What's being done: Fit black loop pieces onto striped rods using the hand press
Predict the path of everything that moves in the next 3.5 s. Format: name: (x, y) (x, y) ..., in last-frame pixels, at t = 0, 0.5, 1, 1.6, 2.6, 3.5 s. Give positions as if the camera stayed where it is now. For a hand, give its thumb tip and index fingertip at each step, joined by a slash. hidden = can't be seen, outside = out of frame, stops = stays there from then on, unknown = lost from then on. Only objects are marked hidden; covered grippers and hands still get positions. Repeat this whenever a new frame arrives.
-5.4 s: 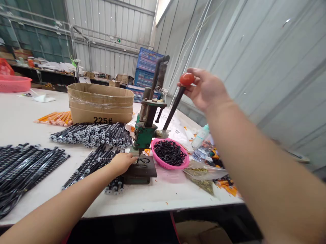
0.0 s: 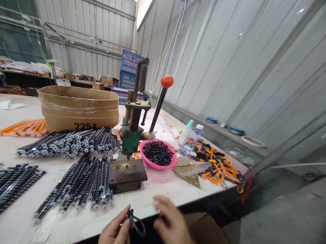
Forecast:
black loop piece: hidden hidden (130, 221) (137, 216) (129, 164) (132, 165)

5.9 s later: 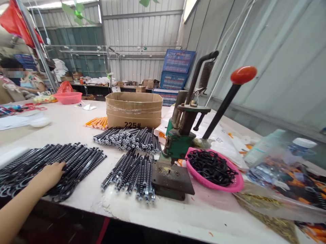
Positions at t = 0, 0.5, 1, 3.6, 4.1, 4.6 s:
black striped rod: hidden (119, 165) (129, 160) hidden hidden hidden
left hand: (64, 167)/(64, 164) (137, 159)/(135, 158) (132, 153)/(133, 153) unknown

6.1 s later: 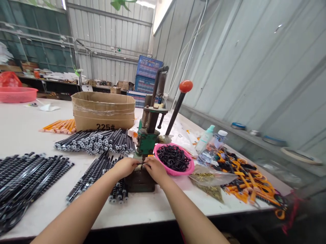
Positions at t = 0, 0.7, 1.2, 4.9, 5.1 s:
black striped rod: hidden hidden hidden (107, 209) (115, 210)
left hand: (137, 165)/(142, 164) (136, 164)/(141, 164) (133, 169)/(141, 166) (106, 199)/(107, 200) unknown
right hand: (145, 164)/(142, 163) (144, 164)/(142, 164) (154, 157)/(151, 153) (171, 159)/(172, 159) (173, 156)/(173, 157)

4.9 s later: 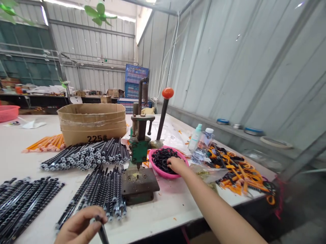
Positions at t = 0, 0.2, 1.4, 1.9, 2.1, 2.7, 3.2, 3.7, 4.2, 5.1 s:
press lever with red knob: (164, 113) (164, 113) (164, 113) (164, 113) (164, 113) (164, 113) (164, 113) (164, 113) (164, 113) (180, 134)
black striped rod: (102, 232) (111, 232) (147, 229) hidden hidden hidden outside (109, 215) (103, 186) (104, 184)
black loop piece: hidden hidden (157, 239) (156, 235) (155, 233) (153, 229) (157, 232) (143, 180) (141, 175) (144, 176)
right hand: (167, 164)/(168, 163) (169, 160)/(169, 161) outside (202, 174)/(199, 176) unknown

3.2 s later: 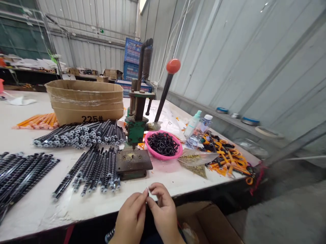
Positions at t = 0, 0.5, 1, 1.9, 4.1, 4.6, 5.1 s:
press lever with red knob: (166, 90) (166, 90) (166, 90) (180, 114) (165, 94) stops
black striped rod: (111, 235) (102, 188) (97, 163) (98, 162) outside hidden hidden
black loop piece: (147, 202) (137, 160) (135, 155) (138, 156) hidden hidden hidden
black striped rod: (70, 176) (70, 176) (70, 176) (70, 176) (70, 176) (70, 176) (90, 147)
left hand: (143, 203)/(151, 191) (130, 161)/(133, 162) (128, 156)/(131, 155) (124, 159)/(131, 155) outside (82, 159)/(83, 158) (94, 147)/(94, 147)
right hand: (146, 198)/(150, 194) (138, 161)/(134, 160) (137, 155)/(132, 153) (202, 74)/(181, 81) unknown

